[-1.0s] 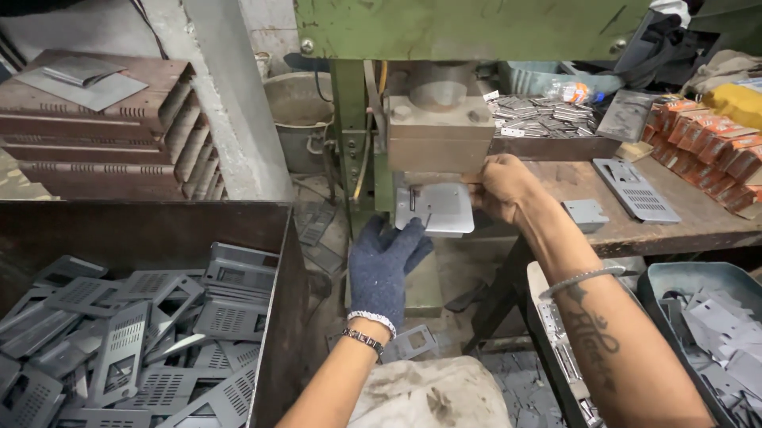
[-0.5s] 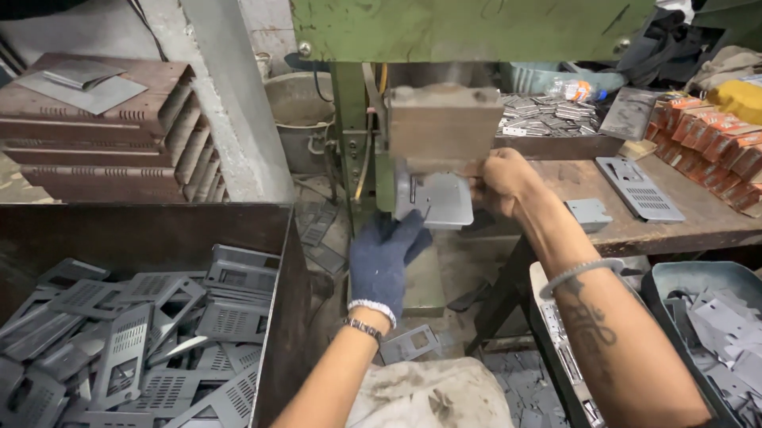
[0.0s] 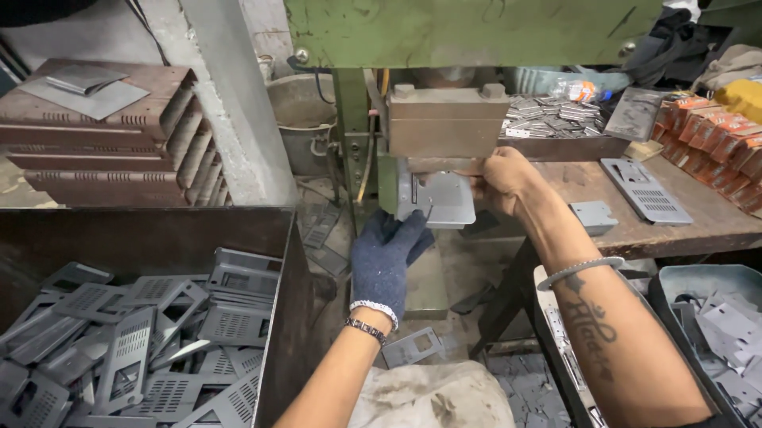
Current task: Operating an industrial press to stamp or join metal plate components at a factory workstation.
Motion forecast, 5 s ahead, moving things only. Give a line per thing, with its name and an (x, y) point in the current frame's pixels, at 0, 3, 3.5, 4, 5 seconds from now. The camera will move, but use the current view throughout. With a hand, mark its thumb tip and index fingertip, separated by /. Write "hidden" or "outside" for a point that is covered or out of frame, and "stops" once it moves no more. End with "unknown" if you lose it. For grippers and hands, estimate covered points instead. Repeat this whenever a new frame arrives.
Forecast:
grey vented metal panel: hidden hidden (134, 253) (312, 265) (404, 259)
left hand: (417, 221)/(410, 208) (243, 364)/(239, 359) (143, 278)/(153, 258) (316, 296)/(319, 272) (415, 302)/(418, 286)

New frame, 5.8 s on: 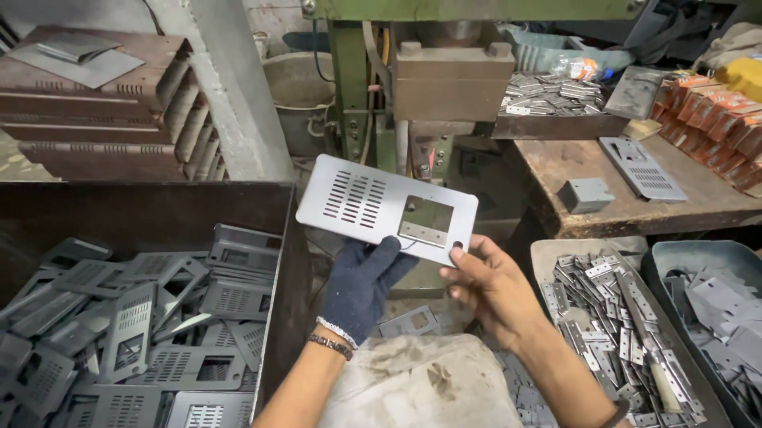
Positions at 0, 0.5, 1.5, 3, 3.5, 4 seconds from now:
grey vented metal panel: (387, 209) (385, 209) (379, 208) (390, 144) (390, 150) (395, 154)
small steel hinge: (423, 234) (423, 233) (420, 226) (427, 150) (436, 159) (436, 159)
left hand: (388, 242)/(389, 225) (377, 239)/(385, 229) (372, 239)/(378, 232) (388, 159)/(388, 158) (368, 164)/(369, 165) (355, 163)/(355, 161)
right hand: (458, 253)/(455, 245) (461, 250)/(457, 240) (463, 241)/(454, 232) (468, 158)/(469, 159) (472, 163)/(471, 169) (481, 166)/(480, 168)

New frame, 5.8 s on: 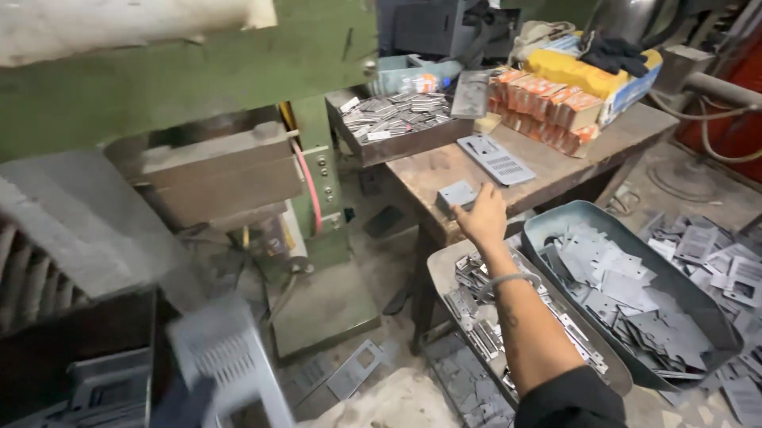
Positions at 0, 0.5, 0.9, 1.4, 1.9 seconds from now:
grey vented metal panel: (232, 369) (262, 352) (286, 338) (315, 321) (315, 330)
small grey metal cover plate: (457, 194) (460, 193) (390, 214) (320, 352) (327, 355)
right hand: (454, 206)/(483, 190) (452, 208)/(481, 188) (397, 238)/(426, 201) (329, 397)/(329, 328) (347, 332)/(352, 303)

